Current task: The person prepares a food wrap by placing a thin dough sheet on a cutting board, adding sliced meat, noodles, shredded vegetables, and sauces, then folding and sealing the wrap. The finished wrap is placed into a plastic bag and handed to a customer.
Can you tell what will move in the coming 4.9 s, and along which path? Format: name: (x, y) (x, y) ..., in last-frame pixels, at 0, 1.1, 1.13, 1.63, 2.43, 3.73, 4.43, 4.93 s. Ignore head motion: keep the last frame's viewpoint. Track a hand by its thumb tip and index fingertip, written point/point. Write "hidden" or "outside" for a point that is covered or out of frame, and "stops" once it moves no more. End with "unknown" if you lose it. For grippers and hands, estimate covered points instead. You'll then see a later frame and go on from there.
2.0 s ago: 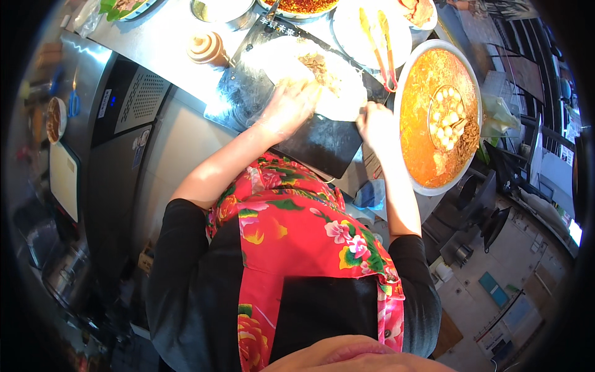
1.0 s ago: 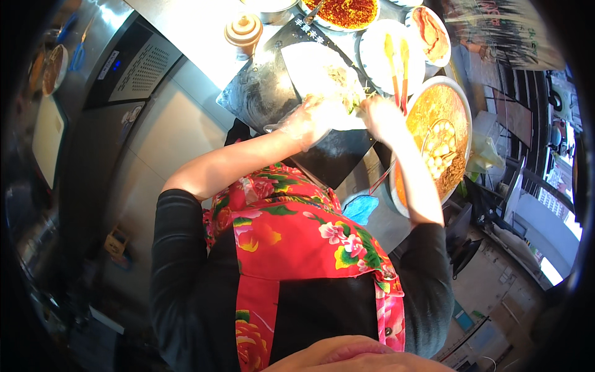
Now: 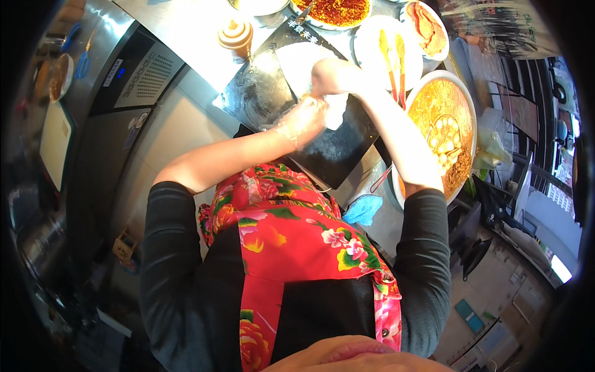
filled dough wrap: (311, 79) (307, 78) (307, 79) (301, 76) (297, 74) (310, 82) (325, 91) (331, 95)
left hand: (316, 122)/(316, 115) (300, 115)/(294, 89) (299, 113)/(292, 89) (307, 116)/(294, 75) (303, 89)/(286, 58) (308, 100)/(305, 67) (309, 109)/(323, 75) (292, 127)/(293, 128)
right hand: (323, 92)/(328, 86) (327, 107)/(306, 81) (325, 111)/(304, 85) (325, 80)/(315, 50) (314, 96)/(299, 62) (317, 107)/(316, 71) (324, 108)/(329, 74) (342, 108)/(355, 83)

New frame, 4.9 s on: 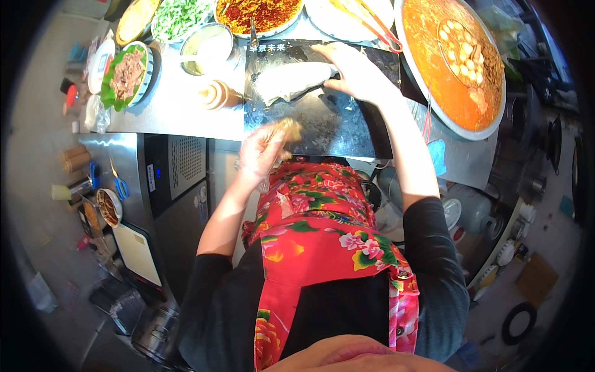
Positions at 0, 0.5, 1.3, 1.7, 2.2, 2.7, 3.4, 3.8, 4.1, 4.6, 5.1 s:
filled dough wrap: (294, 80) (240, 60) stops
clear plastic bag: hidden hidden hidden hidden (457, 199) (417, 205) (310, 168) (309, 135) (332, 138) (295, 145) (275, 169)
left hand: (286, 135)/(290, 133) (351, 162)/(359, 157) (301, 131)/(302, 129) (300, 110)/(301, 107) (307, 167)/(311, 166) (386, 221)/(416, 197) (313, 142)/(308, 134) (312, 157)/(299, 153) (254, 138)/(249, 125) (226, 130)/(246, 129) (191, 194)/(212, 192)
right hand: (322, 79)/(313, 44) (349, 168)/(353, 166) (422, 169)/(427, 161) (418, 158)/(430, 175) (444, 202)/(449, 202) (419, 213)/(419, 205) (354, 156)/(349, 138) (309, 158)/(309, 145) (402, 125)/(395, 128) (364, 133)/(362, 125) (356, 139)/(348, 150)

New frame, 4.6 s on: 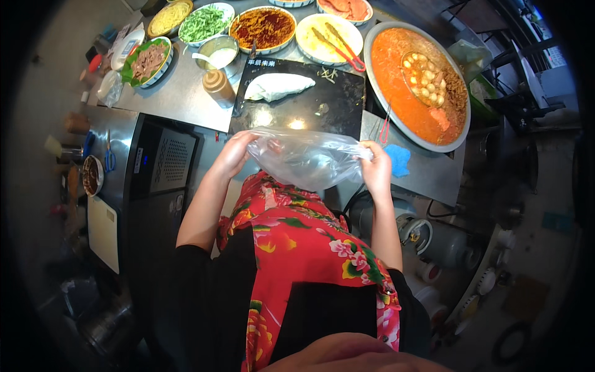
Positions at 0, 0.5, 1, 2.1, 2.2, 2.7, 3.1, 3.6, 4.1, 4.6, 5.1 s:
filled dough wrap: (277, 86) (277, 86) (277, 86) (286, 90) (296, 92) (360, 86) (419, 87) (461, 103) (454, 122) (451, 125) (437, 136)
clear plastic bag: (307, 158) (307, 150) (272, 111) (255, 110) (264, 117) (342, 111) (384, 102) (408, 108) (419, 114) (442, 138) (445, 166)
left hand: (256, 135)/(272, 138) (239, 155)/(259, 155) (290, 79)/(272, 74) (283, 86)/(281, 95) (284, 87)/(287, 93) (332, 84)/(342, 86) (394, 82)/(387, 57) (378, 97)/(387, 90) (398, 94)/(415, 94) (438, 146)/(434, 135) (445, 144)/(447, 153)
right hand: (358, 155)/(356, 149) (359, 141)/(352, 152) (272, 149)/(285, 127) (278, 94)/(278, 100) (276, 98)/(285, 103) (334, 112)/(365, 88) (382, 114)/(398, 77) (438, 130)/(440, 89) (435, 137)/(446, 115) (435, 139)/(457, 129) (440, 155)/(446, 141)

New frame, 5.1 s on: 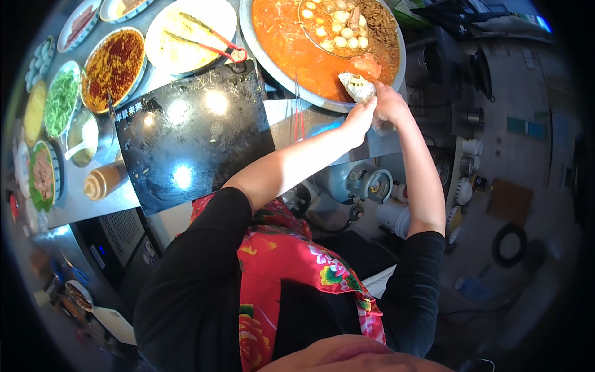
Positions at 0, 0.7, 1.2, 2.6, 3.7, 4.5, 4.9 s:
filled dough wrap: (361, 90) (357, 81) (356, 63) hidden hidden hidden hidden
clear plastic bag: (379, 119) (384, 100) (375, 84) outside hidden hidden hidden
left hand: (373, 97)/(379, 102) (368, 81)/(379, 86) (367, 61)/(375, 67) outside unknown
right hand: (371, 108)/(375, 86) (373, 100)/(377, 86) (365, 80)/(369, 63) outside unknown

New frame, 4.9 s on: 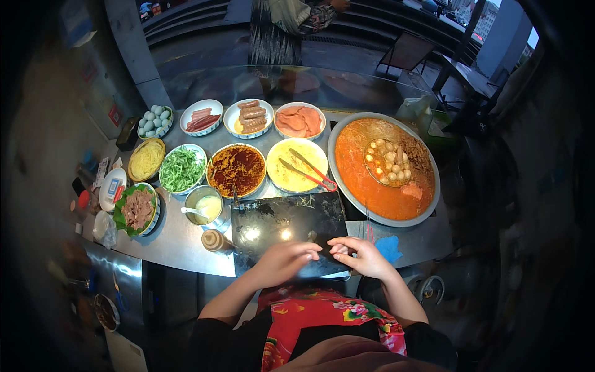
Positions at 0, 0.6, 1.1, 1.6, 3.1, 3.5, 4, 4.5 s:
left hand: (308, 257)/(320, 248) (305, 295)/(313, 290) (350, 324)/(345, 321) (356, 359)/(354, 357) outside/(422, 369) outside outside outside
right hand: (336, 256)/(330, 244) (327, 290)/(320, 277) (332, 321)/(329, 308) (349, 348)/(356, 339) outside outside outside outside

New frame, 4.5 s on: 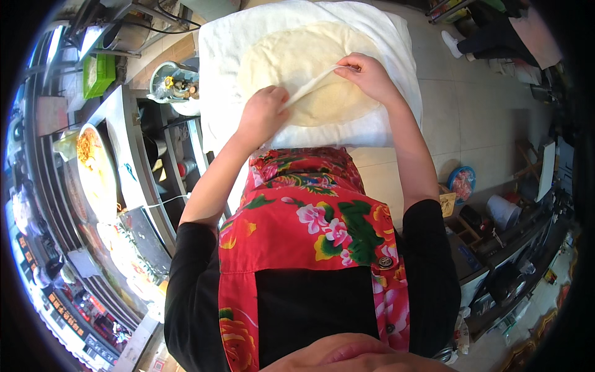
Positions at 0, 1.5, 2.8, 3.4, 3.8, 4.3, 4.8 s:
left hand: (291, 106)/(284, 101) (302, 115)/(300, 112) (304, 112)/(306, 110) (317, 99)/(311, 100) (307, 97)/(305, 93) (307, 86)/(304, 84) (282, 95)/(280, 89)
right hand: (334, 73)/(336, 70) (327, 118)/(332, 117) (325, 113)/(328, 110) (336, 101)/(343, 99) (350, 102)/(356, 99) (354, 92)/(360, 89) (347, 68)/(354, 68)

